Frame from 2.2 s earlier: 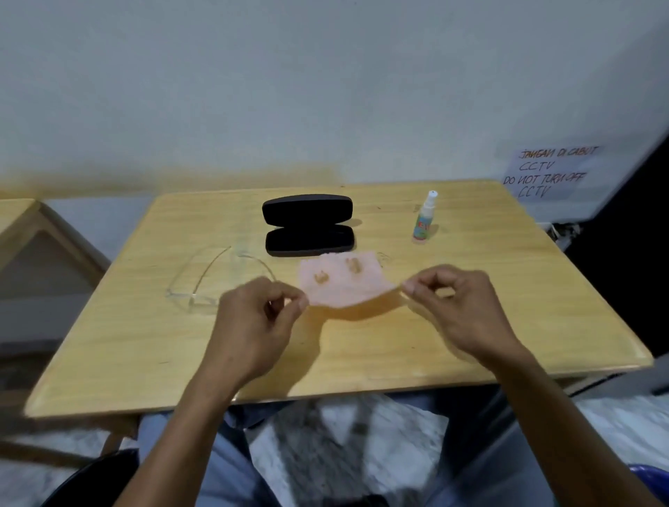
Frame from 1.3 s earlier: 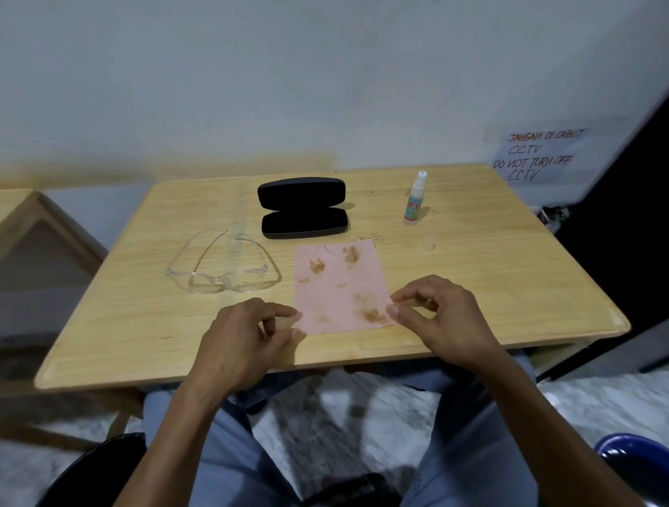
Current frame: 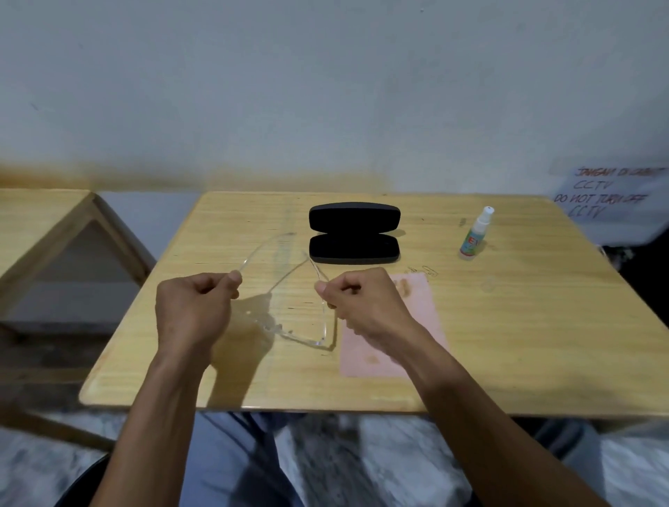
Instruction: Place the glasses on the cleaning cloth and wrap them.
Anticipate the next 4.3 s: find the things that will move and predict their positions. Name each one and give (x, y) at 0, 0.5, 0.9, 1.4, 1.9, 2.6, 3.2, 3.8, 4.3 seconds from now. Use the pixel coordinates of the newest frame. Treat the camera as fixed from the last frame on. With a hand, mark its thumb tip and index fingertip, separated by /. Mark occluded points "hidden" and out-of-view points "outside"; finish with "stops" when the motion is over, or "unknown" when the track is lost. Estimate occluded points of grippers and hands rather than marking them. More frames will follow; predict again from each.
pink cleaning cloth: (392, 345) (392, 345) (392, 345) (392, 345) (392, 345) (392, 345) (390, 328) (393, 334) (395, 341)
clear-framed glasses: (278, 327) (357, 307) (404, 313) (398, 321) stops
left hand: (237, 266)/(238, 277) (305, 264)/(307, 266) (353, 291)/(354, 290) (347, 307)/(350, 308) (345, 310)/(348, 310) (342, 309)/(339, 293) (349, 276)/(351, 277) (345, 291)/(346, 299) (352, 302)/(351, 326)
right hand: (318, 283)/(323, 301) (401, 273)/(400, 270) (449, 292)/(450, 294) (441, 309)/(439, 305) (438, 315)/(440, 311) (460, 307)/(461, 292) (421, 272)/(418, 271) (437, 291)/(436, 301) (437, 300)/(434, 317)

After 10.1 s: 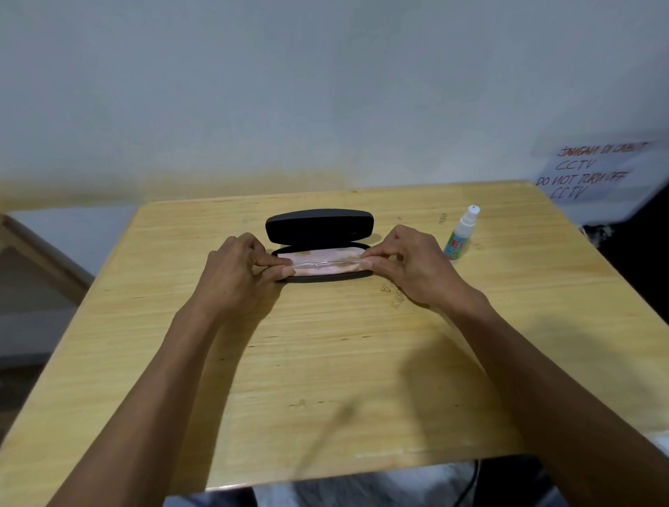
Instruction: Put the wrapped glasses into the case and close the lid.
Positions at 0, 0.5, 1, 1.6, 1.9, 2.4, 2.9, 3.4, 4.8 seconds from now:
black glasses case: (321, 246) (321, 246) (321, 246) (322, 245) (322, 247) (323, 253) (322, 261) (322, 261) (312, 193)
left hand: (293, 264)/(290, 254) (287, 264)/(286, 256) (287, 264)/(282, 252) (272, 199)/(275, 218) (283, 213)/(282, 227) (281, 231)/(283, 233) (283, 262)/(280, 242) (294, 284)/(279, 244) (288, 201)/(279, 178)
right hand: (363, 261)/(359, 250) (361, 264)/(359, 251) (362, 263)/(361, 243) (361, 199)/(357, 220) (357, 213)/(362, 231) (361, 226)/(358, 231) (362, 254)/(363, 239) (351, 280)/(360, 235) (334, 199)/(341, 173)

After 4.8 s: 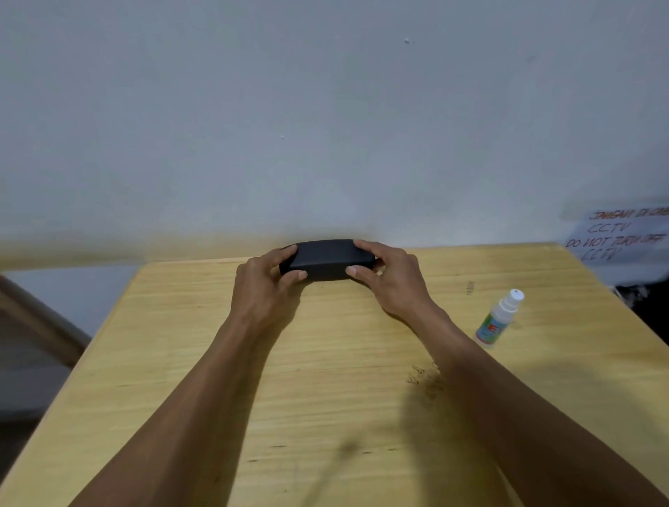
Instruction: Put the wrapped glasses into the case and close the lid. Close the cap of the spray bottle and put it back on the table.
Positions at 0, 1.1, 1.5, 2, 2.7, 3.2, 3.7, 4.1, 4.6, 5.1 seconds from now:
small spray bottle: (499, 318) (499, 318) (499, 318) (502, 317) (472, 347) (464, 389) (473, 400) (479, 387) (477, 341) (433, 266)
clear bottle cap: (520, 385) (520, 385) (520, 385) (528, 381) (540, 372) (488, 349) (483, 362) (486, 350) (486, 307) (437, 242)
left hand: (301, 270)/(291, 243) (340, 328)/(327, 299) (455, 394)/(435, 362) (528, 336)/(502, 303) (484, 365)/(485, 338) (477, 411)/(476, 380) (490, 416)/(490, 393) (501, 406)/(486, 379) (420, 361)/(386, 317) (380, 345)/(353, 317)
right hand: (350, 267)/(358, 238) (409, 329)/(409, 298) (575, 420)/(575, 408) (521, 409)/(526, 386) (562, 386)/(565, 368) (515, 379)/(510, 349) (514, 387)/(506, 356) (509, 385)/(506, 341) (492, 326)/(498, 300) (440, 251)/(440, 234)

